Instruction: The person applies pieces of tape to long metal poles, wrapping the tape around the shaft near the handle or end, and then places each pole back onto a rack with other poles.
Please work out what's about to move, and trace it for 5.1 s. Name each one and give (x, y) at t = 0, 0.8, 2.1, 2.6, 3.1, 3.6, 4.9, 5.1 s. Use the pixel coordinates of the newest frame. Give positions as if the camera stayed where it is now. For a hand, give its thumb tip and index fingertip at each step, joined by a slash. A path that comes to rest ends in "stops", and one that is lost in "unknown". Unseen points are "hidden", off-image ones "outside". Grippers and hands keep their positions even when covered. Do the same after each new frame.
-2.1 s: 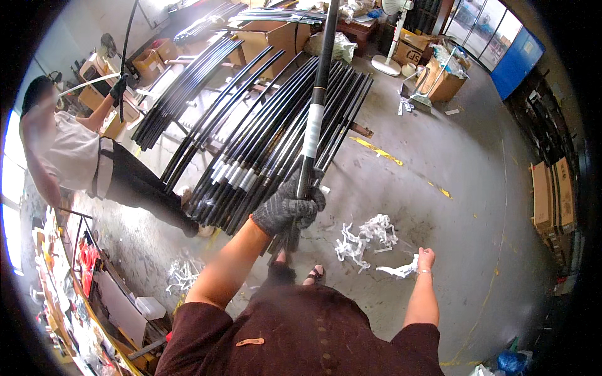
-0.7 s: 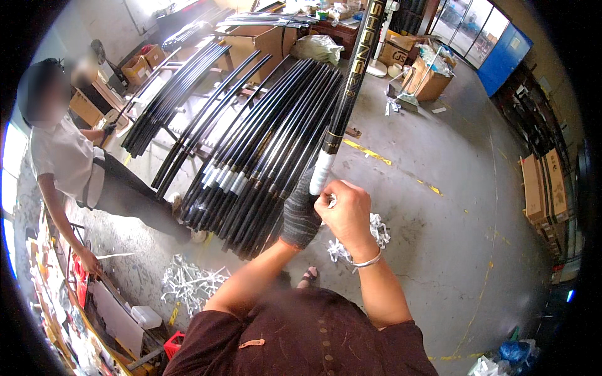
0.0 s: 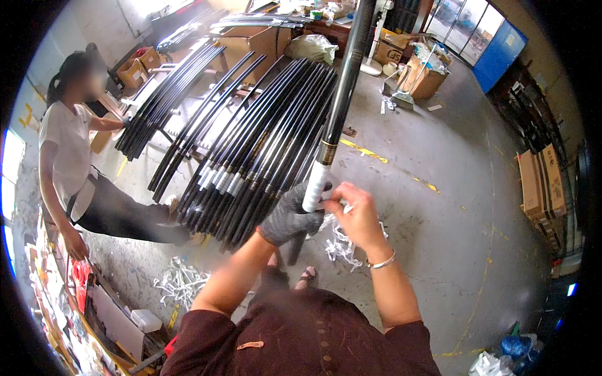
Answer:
black pole with gold lettering: (332, 132) (256, 154) (279, 153) (275, 155) (275, 155) (275, 155) hidden hidden
black pole with gold lettering: hidden hidden (260, 152) (260, 152) (258, 152) (257, 140) (341, 101) (345, 101)
bunch of white tape strips: (339, 216) (395, 275) (390, 318) (379, 297) (381, 297) (373, 296) (348, 256) (349, 259)
left hand: (320, 222)/(325, 188) (235, 228)/(247, 199) (253, 200)/(251, 188) (218, 237)/(208, 238) (214, 235)/(212, 237) (223, 220)/(223, 219) (354, 214)/(356, 190) (358, 218)/(361, 191)
right hand: (329, 198)/(337, 199) (408, 250)/(413, 249) (402, 308)/(404, 306) (393, 288)/(394, 284) (391, 290)/(389, 290) (379, 293)/(382, 291) (350, 237)/(353, 230) (357, 231)/(360, 228)

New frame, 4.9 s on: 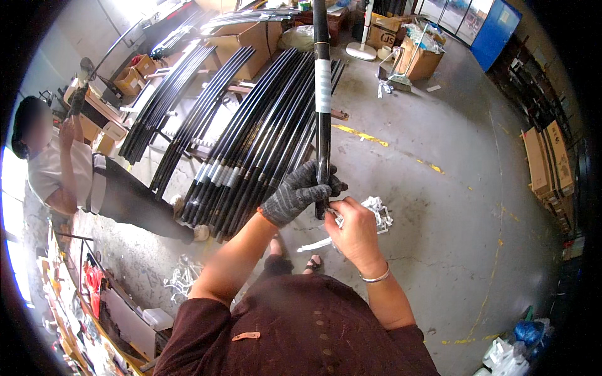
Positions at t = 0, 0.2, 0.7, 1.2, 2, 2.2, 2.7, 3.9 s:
black pole with gold lettering: (323, 85) (326, 83) (318, 75) (305, 83) (271, 83) (300, 89) (335, 95) (316, 106)
bunch of white tape strips: (329, 235) (331, 238) (339, 220) (337, 209) (398, 236) (384, 213) (327, 170) (317, 177)
left hand: (329, 190)/(333, 166) (336, 194)/(338, 168) (340, 183)/(336, 156) (318, 198)/(322, 173) (288, 166)/(286, 142) (292, 163)/(295, 149) (315, 173)/(308, 152) (307, 190)/(309, 161)
right hand: (331, 215)/(333, 208) (338, 209)/(341, 206) (334, 207)/(347, 200) (331, 190)/(339, 192) (407, 219)/(409, 222) (386, 191)/(392, 184) (315, 161)/(320, 161) (299, 178)/(311, 178)

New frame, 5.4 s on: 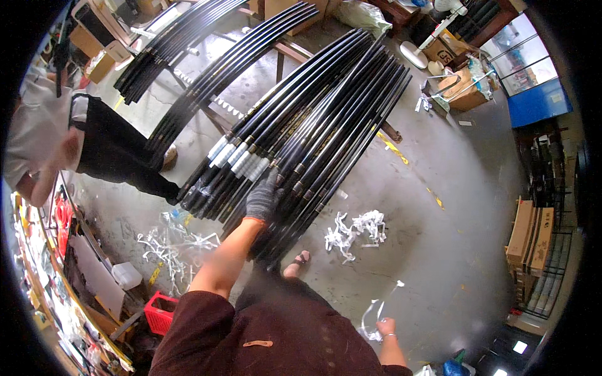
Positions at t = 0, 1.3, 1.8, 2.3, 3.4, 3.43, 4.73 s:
black pole with gold lettering: (310, 127) (299, 134) (299, 134) hidden hidden hidden hidden
black pole with gold lettering: (293, 130) (287, 131) (292, 123) (410, 131) (480, 180) (479, 180) (463, 165)
bunch of white tape strips: (373, 324) (368, 318) (364, 308) (379, 279) (391, 301) (390, 298) (389, 295)
left hand: (280, 191)/(274, 169) (221, 220)/(218, 219) (230, 211)/(225, 200) (336, 248)/(345, 218) (423, 283)/(431, 240) (422, 282)/(430, 241) (427, 264)/(428, 231)
right hand: (378, 323)/(381, 323) (380, 313)/(381, 310) (366, 302)/(368, 306) (380, 272)/(387, 265) (399, 292)/(404, 283) (395, 293)/(401, 282) (392, 284)/(401, 280)

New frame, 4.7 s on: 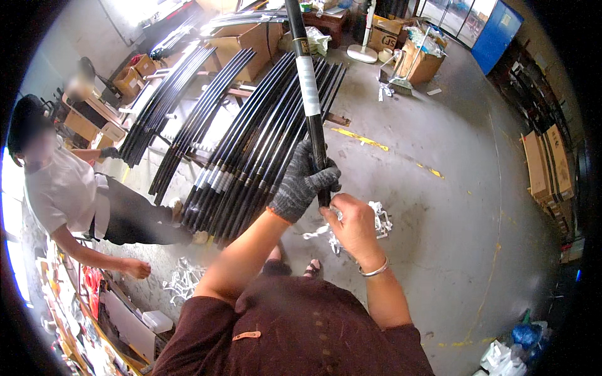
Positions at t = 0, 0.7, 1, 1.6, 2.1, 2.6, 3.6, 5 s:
black pole with gold lettering: (308, 83) (309, 89) (298, 91) (340, 103) (333, 107) (317, 111) (232, 132) (246, 145)
bunch of white tape strips: (329, 226) (349, 221) (397, 248) (347, 196) (329, 184) (327, 204) (415, 274) (382, 278)
left hand: (335, 173)/(326, 148) (298, 209)/(309, 178) (289, 198)/(299, 168) (322, 190)/(318, 163) (322, 196)/(319, 168) (304, 209)/(316, 180) (219, 202)/(213, 189) (210, 219)/(204, 210)
right hand: (324, 212)/(335, 207) (352, 196)/(358, 197) (404, 232)/(407, 233) (342, 185)/(344, 174) (324, 188)/(328, 188) (310, 188)/(319, 189) (422, 292)/(427, 290) (393, 269)/(390, 269)

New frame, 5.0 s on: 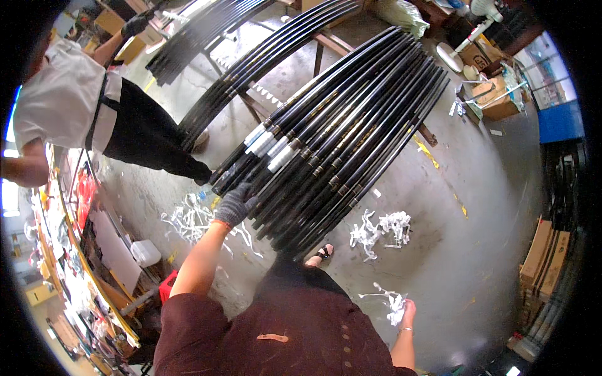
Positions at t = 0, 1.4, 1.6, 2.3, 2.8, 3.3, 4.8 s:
black pole with gold lettering: (318, 118) (499, 186) (494, 174) (477, 174) (471, 156) (496, 206) (424, 208)
bunch of white tape strips: (394, 305) (410, 330) (420, 314) (404, 259) (425, 272) hidden hidden
white tape strip: (282, 158) (512, 219) (506, 206) (457, 219) (446, 207) (462, 250) (425, 266)
left hand: (256, 199)/(250, 184) (462, 291)/(466, 264) (461, 284)/(463, 256) (410, 294)/(422, 258) (410, 272)/(417, 234) (435, 288)/(439, 260) (321, 311)/(341, 284)
right hand: (406, 302)/(404, 300) (424, 321)/(423, 315) (417, 311)/(424, 299) (423, 239)/(425, 243) (433, 267)/(437, 266) (451, 278)/(455, 268) (452, 270)/(452, 270)

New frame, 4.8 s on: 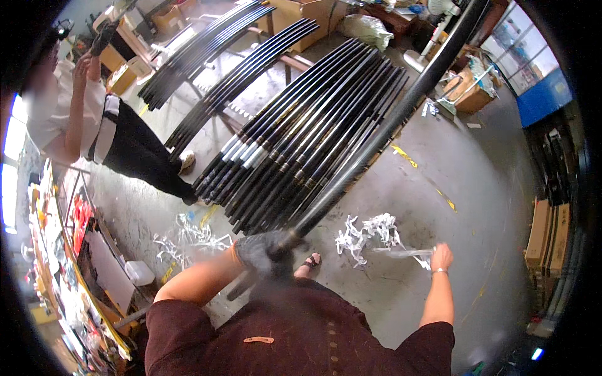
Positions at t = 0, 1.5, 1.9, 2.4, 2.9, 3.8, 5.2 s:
black pole with gold lettering: (362, 162) (293, 132) (293, 132) hidden hidden hidden hidden
black pole with gold lettering: (290, 122) (281, 124) (280, 127) (283, 114) (379, 116) (418, 123) (382, 87)
white tape strip: (409, 254) (400, 229) (400, 232) (389, 245) hidden hidden hidden
left hand: (280, 274)/(301, 251) (234, 192)/(231, 180) (232, 191)/(227, 178) (243, 192)/(249, 176) (363, 208)/(373, 185) (402, 229)/(402, 202) (352, 234)/(360, 192)
right hand: (439, 252)/(440, 252) (424, 240)/(427, 242) (419, 235)/(427, 226) (413, 244)/(417, 236) (411, 241)/(416, 236) (380, 266)/(383, 267) (409, 247)/(411, 249)

